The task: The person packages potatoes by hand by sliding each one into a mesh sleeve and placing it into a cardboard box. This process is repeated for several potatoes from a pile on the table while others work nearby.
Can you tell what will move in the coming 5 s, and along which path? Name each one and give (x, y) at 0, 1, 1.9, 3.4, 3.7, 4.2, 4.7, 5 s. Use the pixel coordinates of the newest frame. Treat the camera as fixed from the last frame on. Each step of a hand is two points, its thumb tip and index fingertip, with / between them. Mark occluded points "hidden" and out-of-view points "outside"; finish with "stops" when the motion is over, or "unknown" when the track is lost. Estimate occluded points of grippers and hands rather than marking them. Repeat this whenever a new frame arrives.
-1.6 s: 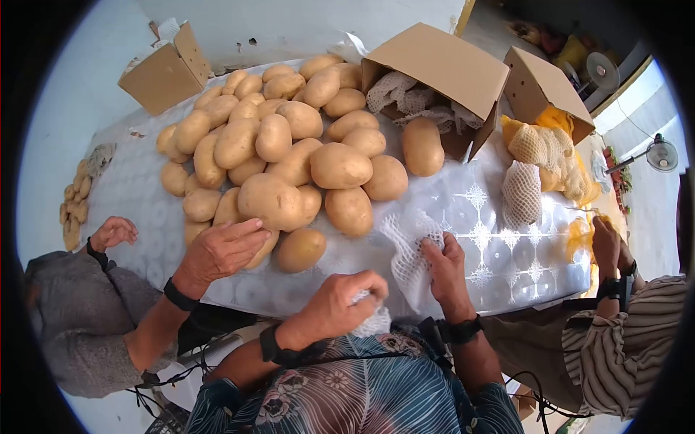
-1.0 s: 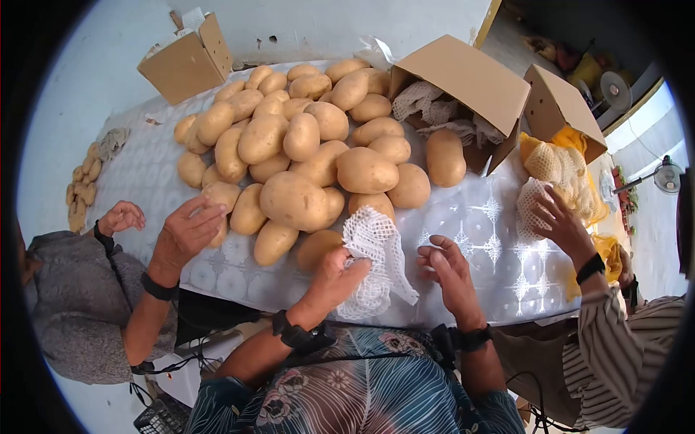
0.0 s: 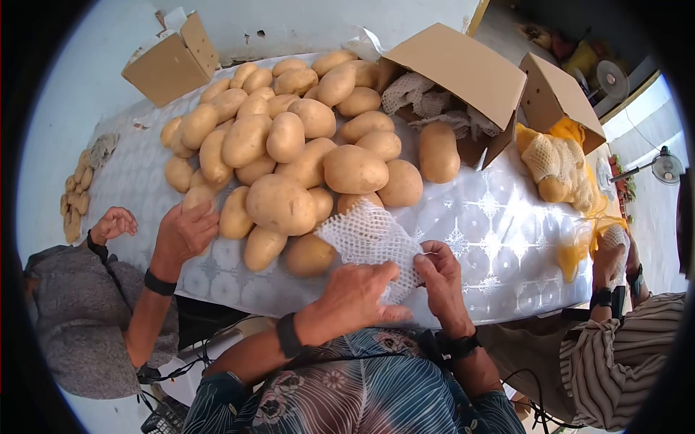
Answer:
long oval potato: (439, 152) (470, 208) (444, 304) (438, 293) (448, 299) (425, 312) (421, 331) (417, 312)
white foam mesh sleeve: (375, 243) (388, 259) (424, 265) (441, 231) (439, 241) (430, 245) (415, 250) (417, 248)
white foam mesh sleeve: (357, 300) (371, 304) (401, 304) hidden (398, 291) (396, 295) (394, 298) hidden
left hand: (404, 296)/(389, 281) (385, 277)/(376, 274) (405, 288)/(413, 280) (402, 246)/(421, 236) (413, 260)/(423, 249) (408, 267)/(426, 254) (409, 268)/(414, 255) (405, 285)/(417, 275)
right hand: (418, 256)/(418, 250) (479, 215)/(477, 190) (446, 328)/(451, 274) (427, 320)/(468, 255) (439, 316)/(460, 267) (415, 340)/(457, 274) (415, 358)/(449, 288) (412, 339)/(436, 276)

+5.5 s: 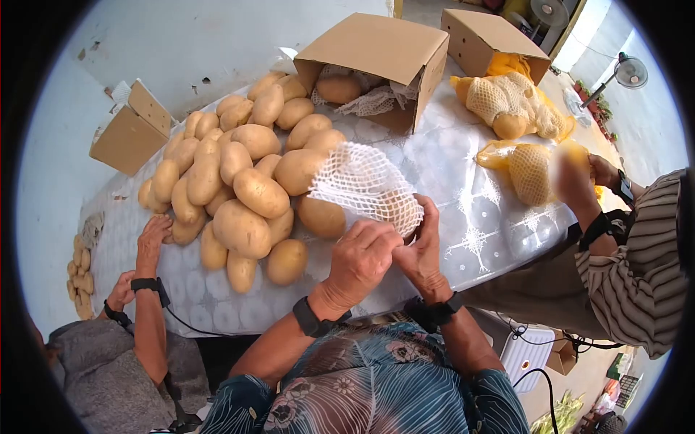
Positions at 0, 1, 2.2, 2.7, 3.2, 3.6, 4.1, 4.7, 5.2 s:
long oval potato: (400, 215) (369, 212) (404, 223) (400, 224) (408, 214) (408, 206) (394, 214) (406, 200) (451, 147)
white foam mesh sleeve: (366, 188) (356, 209) (406, 218) (400, 221) (391, 216) (393, 212) (389, 216) (403, 197) (450, 145)
white foam mesh sleeve: hidden (363, 283) (368, 277) (349, 272) (368, 279) (361, 274) (365, 304) (364, 303) (336, 304)
left hand: (386, 245)/(397, 237) (383, 254)/(368, 218) (380, 227)/(378, 225) (360, 213)/(370, 206) (363, 231)/(361, 229) (369, 240)/(373, 225) (388, 270)/(382, 260) (386, 267)/(385, 256) (346, 301)/(345, 287)
right hand: (384, 238)/(414, 198) (405, 227)/(408, 223) (393, 266)/(398, 233) (388, 269)/(404, 220) (393, 248)/(417, 206) (405, 245)/(422, 201) (396, 252)/(422, 201) (426, 212)/(424, 202) (469, 165)/(475, 158)

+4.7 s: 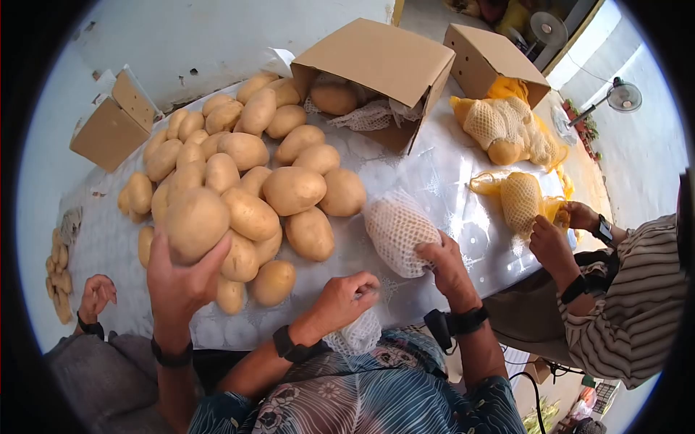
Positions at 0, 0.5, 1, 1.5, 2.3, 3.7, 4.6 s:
long oval potato: (404, 235) (449, 177) (417, 187) (417, 187) (417, 187) hidden hidden
white foam mesh sleeve: (401, 232) (449, 175) (416, 185) (416, 185) (416, 185) hidden hidden
white foam mesh sleeve: (354, 331) (326, 331) (313, 286) (325, 290) (330, 275) (286, 311) (264, 301)
white foam mesh sleeve: hidden hidden hidden (303, 343) (306, 330) (259, 362) (260, 344)
left hand: (377, 297)/(376, 285) (337, 329)/(335, 314) (309, 290)/(313, 270) (305, 313)/(322, 288) (311, 291)/(315, 263) (253, 317)/(269, 301) (249, 300)/(253, 280)
right hand: (421, 246)/(417, 231) (465, 197)/(471, 188) (330, 289)/(328, 287) (355, 257)/(342, 249) (359, 265)/(338, 253) (303, 289)/(303, 258) (224, 274)/(223, 256)

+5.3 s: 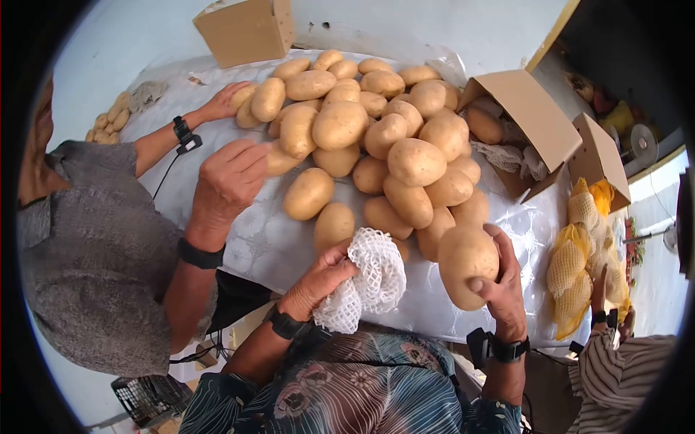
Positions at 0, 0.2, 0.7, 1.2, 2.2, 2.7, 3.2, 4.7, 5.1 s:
large plump potato: (468, 265) (478, 287) (484, 324) (471, 313) (480, 278) (492, 298) (495, 300) (504, 271) (503, 270)
white foam mesh sleeve: (377, 268) (420, 276) (458, 255) (474, 271) (479, 265) (496, 302) (498, 302) (499, 282) (501, 279)
white foam mesh sleeve: (339, 308) (373, 316) (425, 292) (427, 297) (443, 319) (453, 328) (456, 328) (470, 301) (470, 284)
left hand: (362, 261)/(375, 246) (404, 270)/(414, 259) (445, 251)/(447, 241) (452, 268)/(455, 256) (477, 283)/(473, 261) (482, 312)/(496, 269) (476, 304)/(493, 274) (491, 280)/(507, 252) (504, 271)/(508, 237)
right hand: (471, 283)/(484, 227) (480, 297)/(494, 258) (499, 347)/(506, 282) (481, 332)/(476, 280) (458, 303)/(500, 276) (511, 301)/(506, 287) (516, 287)/(511, 280) (507, 292)/(516, 286) (513, 289)/(523, 279)

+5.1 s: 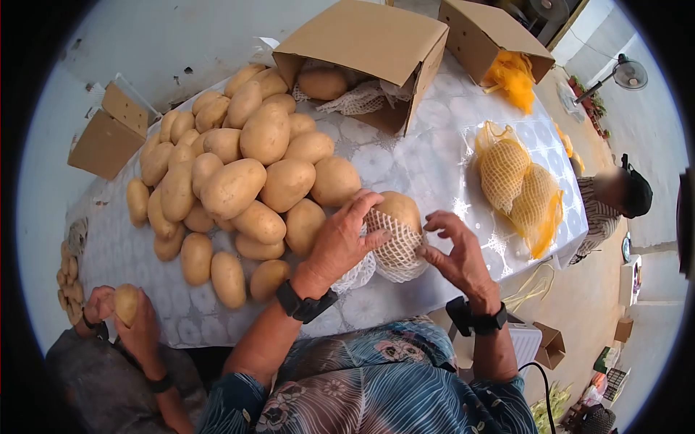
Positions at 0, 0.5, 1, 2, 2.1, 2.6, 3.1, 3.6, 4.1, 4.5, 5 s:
large plump potato: (395, 233) (422, 200) (437, 285) (509, 283) (510, 287) (388, 308) (349, 284) (378, 250) (382, 208) (435, 164) (600, 329)
white foam mesh sleeve: (395, 246) (426, 203) (444, 286) (511, 283) (512, 287) (394, 310) (357, 283) (385, 247) (386, 203) (434, 161) (600, 329)
white foam mesh sleeve: (355, 272) (358, 266) (358, 273) (368, 287) (365, 285) (336, 311) (318, 322) (342, 315) (387, 300) (335, 340) (280, 297)
left hand: (393, 235)/(380, 194) (397, 219)/(377, 194) (398, 223)/(373, 196) (404, 242)/(370, 198) (390, 232)/(369, 200) (336, 242)/(366, 236) (319, 258)/(354, 249) (345, 243)/(373, 235) (419, 259)/(400, 207) (369, 304)/(378, 294) (253, 253)/(269, 252)
right hand: (419, 249)/(429, 229) (442, 205)/(440, 203) (445, 243)/(443, 243) (439, 213)/(435, 203) (435, 204)/(435, 193) (430, 247)/(434, 228) (424, 266)/(436, 222) (430, 254)/(433, 233) (442, 213)/(448, 194) (458, 175)/(484, 150) (435, 243)/(440, 227)

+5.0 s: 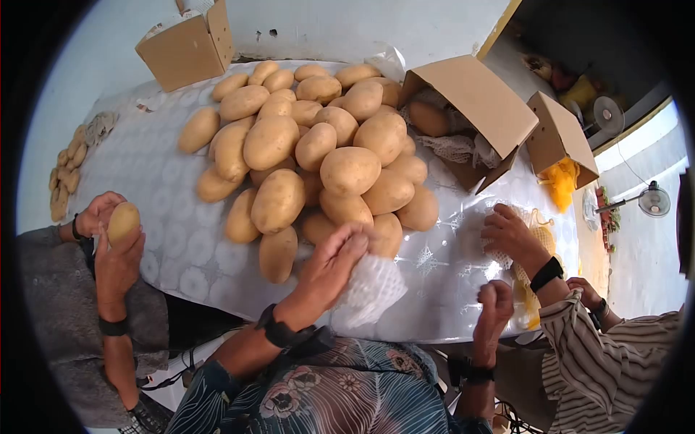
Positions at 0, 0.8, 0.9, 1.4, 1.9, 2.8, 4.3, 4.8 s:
white foam mesh sleeve: (369, 290) (393, 290) (385, 285) (410, 295) (410, 290) (421, 299) (365, 274) (425, 271)
smooth oval potato: (350, 171) (350, 171) (350, 171) (350, 171) (350, 171) (350, 171) (422, 160) (449, 330)
left hand: (363, 241)/(372, 245) (378, 294)/(376, 265) (372, 284)/(369, 266) (380, 281)/(391, 270) (391, 282)/(405, 269) (404, 289)/(405, 281) (367, 295)/(376, 273) (421, 308)/(433, 296)
right hand: (481, 287)/(486, 276) (427, 269)/(419, 255) (419, 279)/(415, 250) (444, 289)/(432, 265) (430, 300)/(428, 287) (438, 333)/(415, 295) (431, 164)/(456, 133) (486, 334)/(466, 287)

